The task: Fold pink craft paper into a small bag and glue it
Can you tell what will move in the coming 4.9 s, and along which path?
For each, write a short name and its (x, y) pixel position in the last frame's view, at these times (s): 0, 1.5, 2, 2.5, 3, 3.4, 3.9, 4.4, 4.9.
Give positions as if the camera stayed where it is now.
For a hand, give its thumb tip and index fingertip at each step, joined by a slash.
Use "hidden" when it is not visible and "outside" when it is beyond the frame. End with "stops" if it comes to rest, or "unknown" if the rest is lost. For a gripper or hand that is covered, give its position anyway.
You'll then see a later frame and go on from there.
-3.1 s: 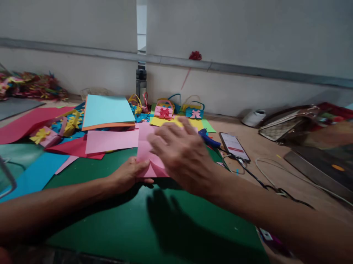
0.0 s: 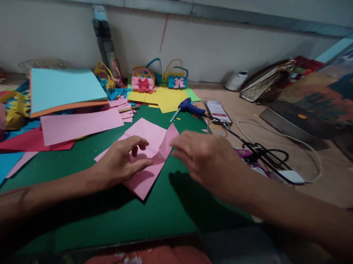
creased pink paper sheet: (141, 153) (134, 166) (134, 166) (135, 167) (135, 161) (134, 160) stops
left hand: (152, 159)/(147, 148) (156, 157)/(145, 161) (159, 160)/(150, 163) (156, 160)/(149, 164) (153, 161)/(141, 163) (151, 162)/(143, 166) (151, 156)/(149, 161) (150, 157)/(154, 164) (152, 156)/(147, 164)
right hand: (177, 150)/(174, 153) (161, 180)/(158, 168) (162, 182)/(158, 171) (161, 182)/(157, 168) (159, 184)/(158, 166) (158, 184)/(157, 166) (158, 182)/(155, 171) (155, 181)/(155, 168) (158, 178)/(155, 167)

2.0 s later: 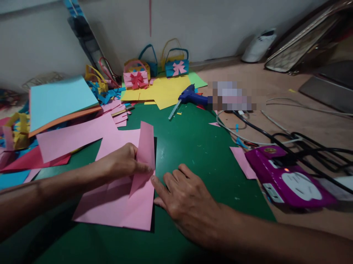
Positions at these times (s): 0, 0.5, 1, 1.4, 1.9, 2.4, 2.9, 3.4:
creased pink paper sheet: (124, 180) (125, 180) (125, 173) (125, 172) stops
left hand: (152, 170)/(143, 175) (150, 170)/(142, 175) (146, 171)/(131, 176) (143, 172)/(133, 179) (143, 166)/(141, 172) (141, 168)/(147, 174) (142, 166)/(139, 176) (140, 170)/(134, 178)
right hand: (160, 195)/(155, 181) (158, 195)/(153, 178) (156, 197)/(154, 176) (155, 197)/(152, 176) (154, 195)/(150, 182) (150, 196)/(150, 178) (153, 191)/(150, 177) (153, 193)/(152, 175)

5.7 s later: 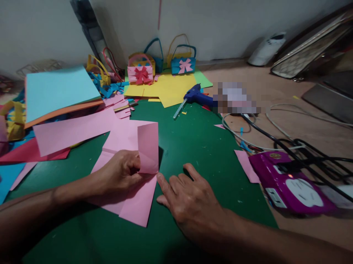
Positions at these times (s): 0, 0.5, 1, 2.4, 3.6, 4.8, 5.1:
creased pink paper sheet: (127, 169) (127, 169) (125, 169) (131, 163) (144, 163) (123, 161) (128, 161)
left hand: (147, 173)/(139, 181) (144, 175)/(141, 182) (141, 174)/(138, 183) (150, 186)/(143, 186) (153, 201)/(150, 187) (140, 211)/(135, 197) (146, 194)/(141, 191)
right hand: (157, 193)/(158, 174) (158, 196)/(156, 176) (156, 194)/(156, 175) (146, 223)/(151, 204) unknown

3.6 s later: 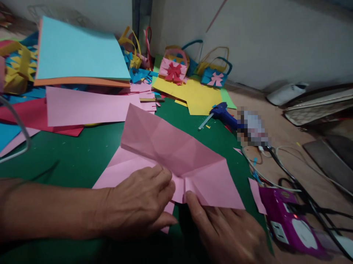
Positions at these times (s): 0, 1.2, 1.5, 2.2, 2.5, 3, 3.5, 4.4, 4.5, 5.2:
creased pink paper sheet: (165, 169) (153, 164) (151, 163) (179, 187) (180, 190) (163, 177) (169, 178) (172, 175) (170, 175) (173, 177)
left hand: (175, 214)/(168, 196) (161, 223)/(151, 203) (165, 203)/(157, 197) (184, 199)/(181, 198) (185, 204)/(188, 198) (175, 198)/(183, 186) (180, 209)/(185, 207) (165, 214)/(174, 212) (163, 218)/(168, 217) (176, 246)/(170, 214)

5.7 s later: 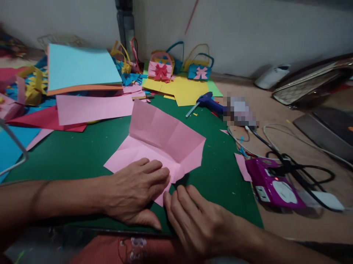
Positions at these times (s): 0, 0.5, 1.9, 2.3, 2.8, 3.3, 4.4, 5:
creased pink paper sheet: (157, 152) (154, 145) (168, 143) (150, 140) (161, 147) (151, 146) (154, 148) (154, 147)
left hand: (165, 234)/(161, 190) (160, 175)/(173, 176) (157, 180)/(173, 171) (162, 184)/(165, 168) (170, 185)/(162, 177) (169, 153)/(159, 161) (174, 155)/(163, 160) (176, 157)/(164, 164)
right hand: (174, 214)/(165, 198) (174, 195)/(167, 185) (184, 178)/(182, 181) (195, 207)/(175, 187) (186, 176)/(179, 168) (196, 171)/(181, 162) (185, 171)/(174, 165) (185, 171)/(174, 165)

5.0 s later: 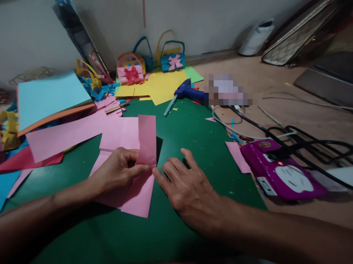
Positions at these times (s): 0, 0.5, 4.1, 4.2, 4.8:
creased pink paper sheet: (126, 161) (125, 162) hidden (123, 151) (128, 152)
left hand: (152, 166)/(139, 177) (146, 168)/(149, 176) unknown
right hand: (166, 178)/(156, 173) (166, 178)/(158, 172) (167, 177)/(168, 179) (164, 179)/(164, 179) (142, 195)/(139, 188)

